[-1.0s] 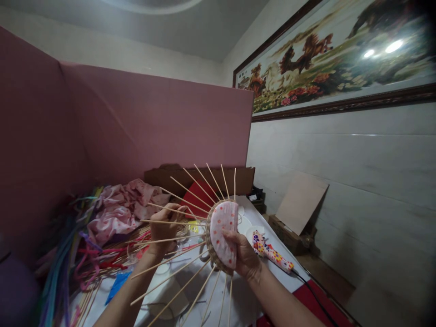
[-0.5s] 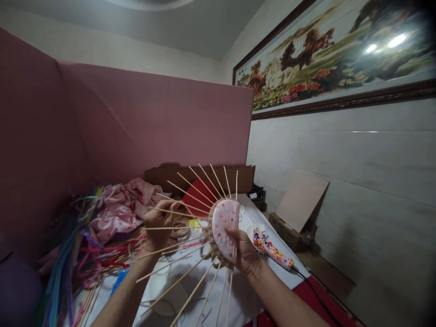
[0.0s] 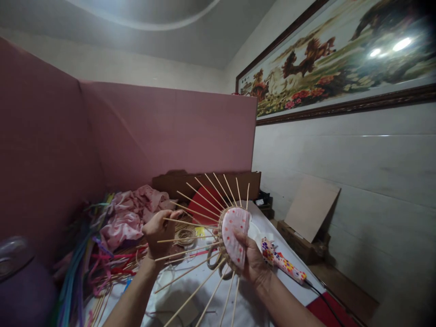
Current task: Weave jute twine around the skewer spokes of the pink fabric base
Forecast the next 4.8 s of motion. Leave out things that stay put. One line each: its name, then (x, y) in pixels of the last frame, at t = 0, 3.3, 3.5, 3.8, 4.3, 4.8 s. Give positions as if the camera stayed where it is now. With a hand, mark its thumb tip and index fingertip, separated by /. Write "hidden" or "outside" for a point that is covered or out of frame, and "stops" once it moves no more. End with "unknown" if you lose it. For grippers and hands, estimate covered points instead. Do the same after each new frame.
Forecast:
pink dotted fabric base with skewer spokes: (234, 236) (240, 230) (209, 234) (204, 235) (199, 238) (202, 243)
jute twine strand: (174, 221) hidden (233, 228) (227, 234) (229, 221) (228, 233)
left hand: (178, 215)/(174, 221) (229, 227)/(232, 221) (208, 218)/(213, 215) (206, 224)/(210, 223) (198, 229)/(204, 227) (200, 224)/(208, 226)
right hand: (232, 234)/(223, 231) (227, 239)/(221, 230) (220, 245)/(216, 227) (225, 242)/(217, 230) (228, 229)/(229, 231) (222, 238)/(223, 240)

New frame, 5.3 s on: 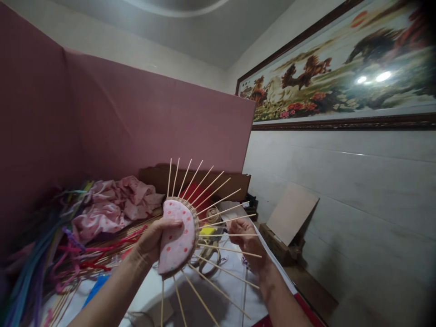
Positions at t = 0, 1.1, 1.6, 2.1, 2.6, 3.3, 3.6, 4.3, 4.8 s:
pink dotted fabric base with skewer spokes: (178, 235) (163, 223) (171, 226) (177, 229) (171, 222) (154, 215) (166, 220) (176, 220) (175, 213)
jute twine strand: (221, 223) (195, 257) (194, 253) (204, 242) (212, 232) (219, 232) (198, 253) (193, 252) (201, 241)
left hand: (181, 226)/(187, 225) (164, 210)/(169, 204) (169, 206)/(175, 205) (177, 213)/(183, 212) (173, 215)/(179, 209) (158, 210)/(162, 204) (169, 211)/(174, 205) (180, 218)/(184, 209) (177, 205)/(186, 203)
right hand: (230, 222)/(233, 233) (198, 265)/(204, 268) (191, 269)/(199, 273) unknown

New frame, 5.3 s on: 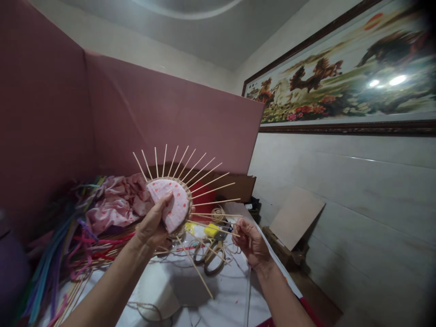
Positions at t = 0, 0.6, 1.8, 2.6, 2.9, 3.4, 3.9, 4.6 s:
pink dotted fabric base with skewer spokes: (170, 203) (161, 201) (179, 209) (183, 209) (183, 205) (179, 199) (158, 192) (165, 203)
jute twine strand: (228, 228) (219, 233) (202, 236) (205, 234) (208, 232) (208, 231) (216, 232) (182, 261)
left hand: (175, 196)/(180, 195) (165, 195)/(170, 190) (186, 202)/(192, 200) (188, 202)/(194, 206) (198, 212)/(197, 205) (192, 206)/(196, 203) (174, 196)/(178, 194) (179, 199)/(188, 200)
right hand: (239, 221)/(241, 232) (224, 233)/(229, 240) (205, 243)/(201, 242) (203, 245)/(205, 249) (205, 237)/(206, 242) (208, 235)/(208, 239) (224, 228)/(222, 237) (189, 283)/(182, 294)

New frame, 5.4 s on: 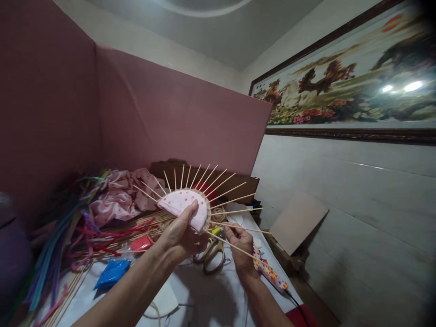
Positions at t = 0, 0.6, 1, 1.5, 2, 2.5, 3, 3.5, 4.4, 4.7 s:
pink dotted fabric base with skewer spokes: (185, 207) (172, 200) (165, 193) (198, 214) (203, 214) (202, 213) (180, 200) (177, 199) (209, 221) (209, 217)
jute twine strand: (223, 227) (225, 225) (234, 223) (225, 222) (228, 225) (228, 225) (236, 225) (237, 225) (230, 228) (230, 227)
left hand: (200, 203)/(205, 217) (192, 200)/(193, 205) (182, 197)/(182, 199) (208, 212)/(212, 221) (215, 216)/(222, 227) (215, 216)/(218, 225) (195, 203)/(193, 211) (189, 204)/(188, 209) (217, 220)/(224, 230) (218, 224)/(222, 225)
right hand: (225, 225)/(222, 223) (229, 228)/(229, 230) (241, 226)/(239, 227) (227, 226)/(224, 229) (228, 226)/(224, 229) (229, 225)/(227, 229) (243, 226)/(241, 226) (247, 227)/(246, 228) (224, 230)/(222, 236) (222, 230)/(221, 235)

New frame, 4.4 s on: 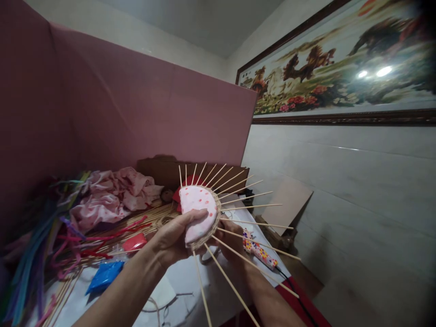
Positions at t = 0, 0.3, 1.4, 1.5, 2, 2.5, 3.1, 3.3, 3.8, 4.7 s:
pink dotted fabric base with skewer spokes: (199, 213) (198, 210) (202, 212) (192, 206) (166, 196) (170, 199) (181, 203) (188, 206) (195, 209) (133, 181)
jute twine strand: (221, 218) (222, 217) (222, 214) (222, 213) (231, 208) (235, 209) (221, 213) (213, 217) (212, 223) (221, 212)
left hand: (207, 212)/(214, 221) (207, 216)/(212, 217) (211, 222)/(215, 219) (201, 217)/(203, 213) (176, 203)/(178, 202) (178, 208)/(181, 206) (185, 207)/(189, 207) (194, 207)/(199, 210) (199, 209)/(205, 211) (143, 182)/(148, 169)

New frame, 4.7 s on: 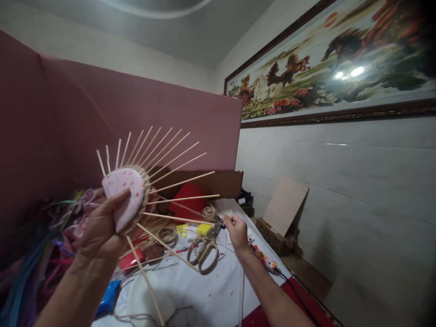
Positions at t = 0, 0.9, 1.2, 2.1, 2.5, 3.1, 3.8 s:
pink dotted fabric base with skewer spokes: (125, 197) (189, 222) (193, 227) (160, 279) (160, 283) (161, 281) (159, 285)
jute twine strand: (217, 219) (211, 226) (214, 227) (188, 263) (188, 265) stops
left hand: (136, 197)/(141, 184) (196, 223)/(200, 220) (199, 230)/(204, 225) (169, 276)/(176, 264) (169, 276)/(179, 267) stops
right hand: (224, 216)/(224, 223) (211, 225)/(210, 227) (209, 227)/(209, 227) (181, 270)/(177, 273) unknown

